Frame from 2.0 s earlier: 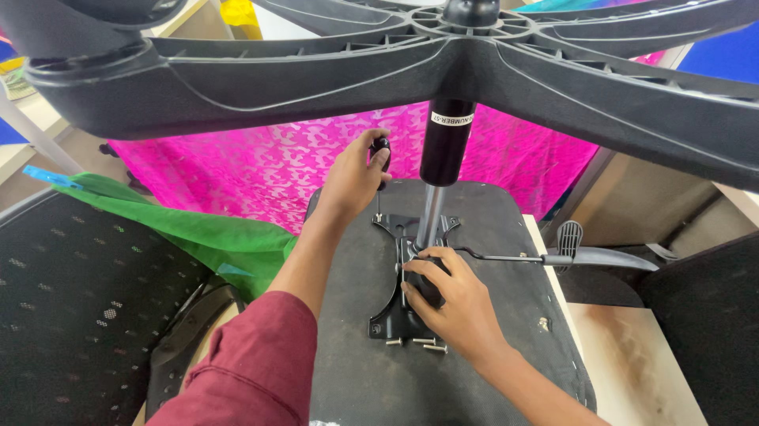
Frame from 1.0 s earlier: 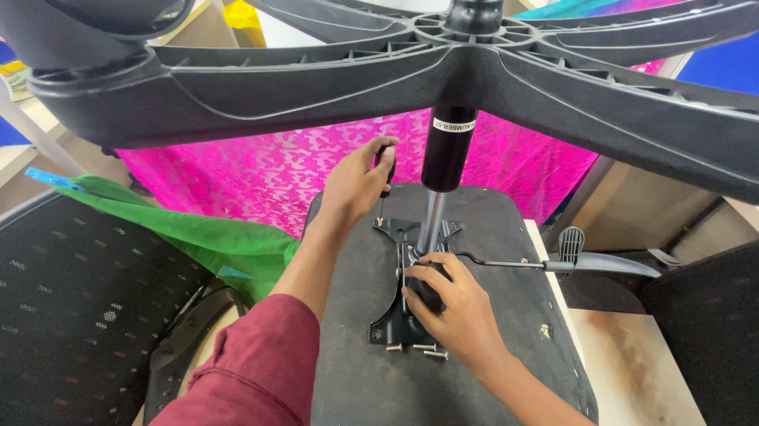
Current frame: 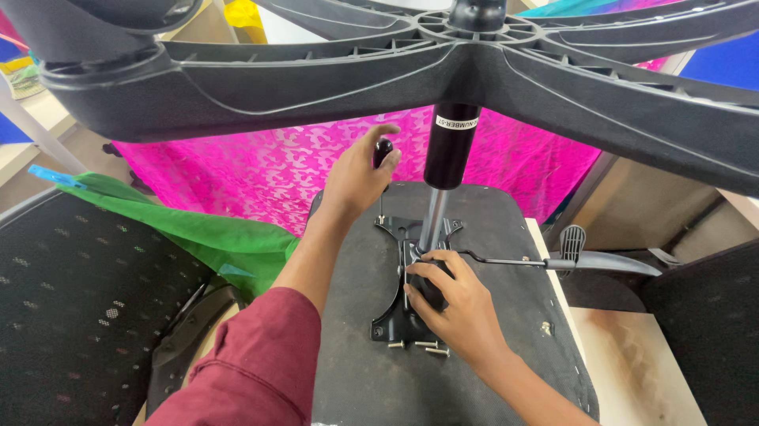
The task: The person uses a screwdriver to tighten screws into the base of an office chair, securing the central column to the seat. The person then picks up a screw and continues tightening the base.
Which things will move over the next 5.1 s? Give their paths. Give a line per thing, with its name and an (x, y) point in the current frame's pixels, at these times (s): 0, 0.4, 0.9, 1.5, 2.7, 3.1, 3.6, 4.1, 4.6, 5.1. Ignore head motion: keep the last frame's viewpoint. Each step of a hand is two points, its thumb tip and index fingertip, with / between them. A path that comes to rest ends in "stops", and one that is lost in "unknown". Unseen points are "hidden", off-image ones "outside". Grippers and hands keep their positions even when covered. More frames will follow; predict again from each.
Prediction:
left hand: (399, 153)/(394, 128) (404, 161)/(382, 147) (404, 161)/(377, 150) (393, 157)/(383, 138) (395, 155)/(378, 142) (388, 143)/(381, 131) (389, 146)/(382, 134) (386, 146)/(388, 126) (394, 148)/(396, 127) (397, 155)/(399, 130)

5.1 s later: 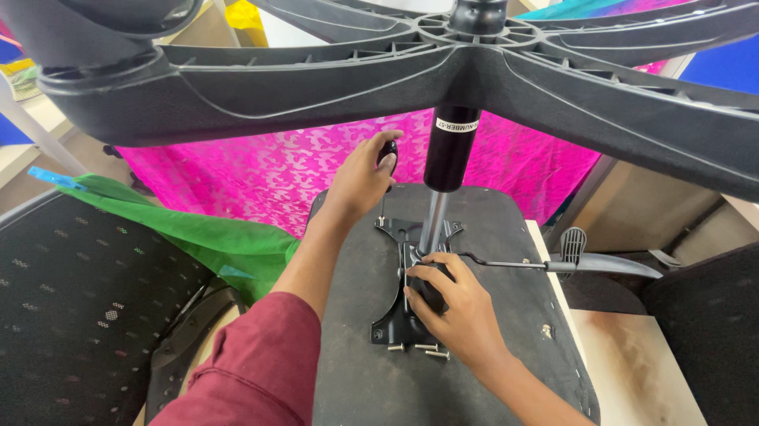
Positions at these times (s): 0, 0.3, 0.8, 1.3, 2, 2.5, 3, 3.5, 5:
left hand: (397, 158)/(399, 133) (400, 163)/(377, 144) (408, 165)/(375, 144) (398, 162)/(375, 150) (396, 160)/(375, 141) (400, 163)/(381, 141) (397, 157)/(371, 144) (401, 161)/(375, 143) (384, 149)/(375, 141)

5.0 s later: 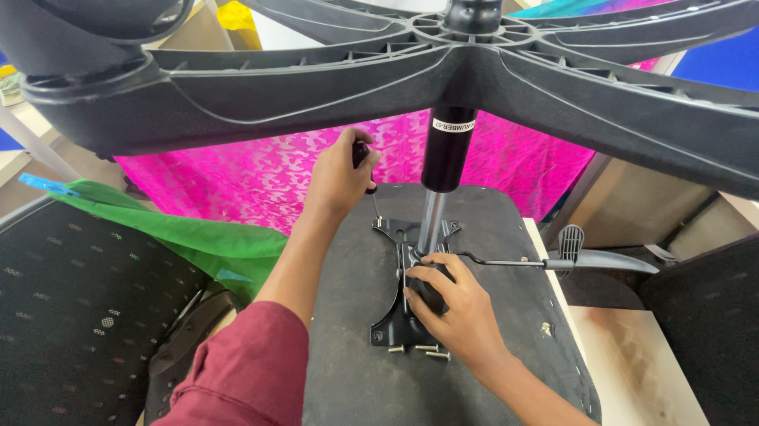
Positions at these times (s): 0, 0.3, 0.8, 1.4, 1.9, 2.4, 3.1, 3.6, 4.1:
black-handled screwdriver: (368, 181) (358, 187) (379, 224) (409, 231) (428, 272) (446, 304) (499, 283) (491, 283) (490, 284)
left hand: (379, 151)/(370, 144) (349, 135)/(341, 134) (354, 180)/(363, 195) (378, 219)/(370, 204) (373, 229)/(379, 220) (376, 224)/(374, 219) (380, 222)/(370, 214) (377, 223)/(369, 217) (371, 222)/(374, 216)
right hand: (408, 295)/(412, 275) (408, 292)/(412, 273) (405, 256)/(415, 265) (438, 253)/(448, 273) (459, 293)/(462, 315) (474, 327)/(470, 345) (513, 314)/(497, 333) (505, 312)/(495, 337) (504, 311)/(492, 334)

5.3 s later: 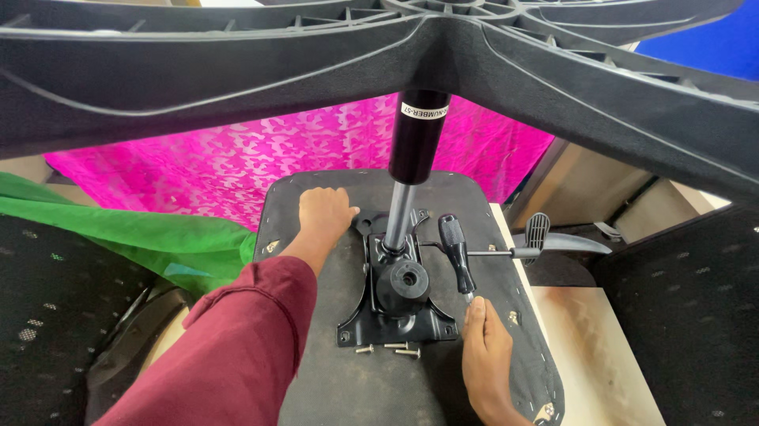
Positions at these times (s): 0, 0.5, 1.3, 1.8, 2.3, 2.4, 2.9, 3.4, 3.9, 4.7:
silver screw: hidden hidden hidden (352, 211) (351, 210) (350, 210) (349, 209) hidden hidden (369, 340)
left hand: (355, 211)/(336, 211) (341, 213)/(334, 212) (345, 209)/(338, 207) (351, 213)/(343, 203) (341, 211)/(337, 209) (347, 208)/(336, 210) (350, 214)/(342, 203) (341, 205)/(340, 205) (345, 207)/(333, 205) (365, 349)/(362, 339)

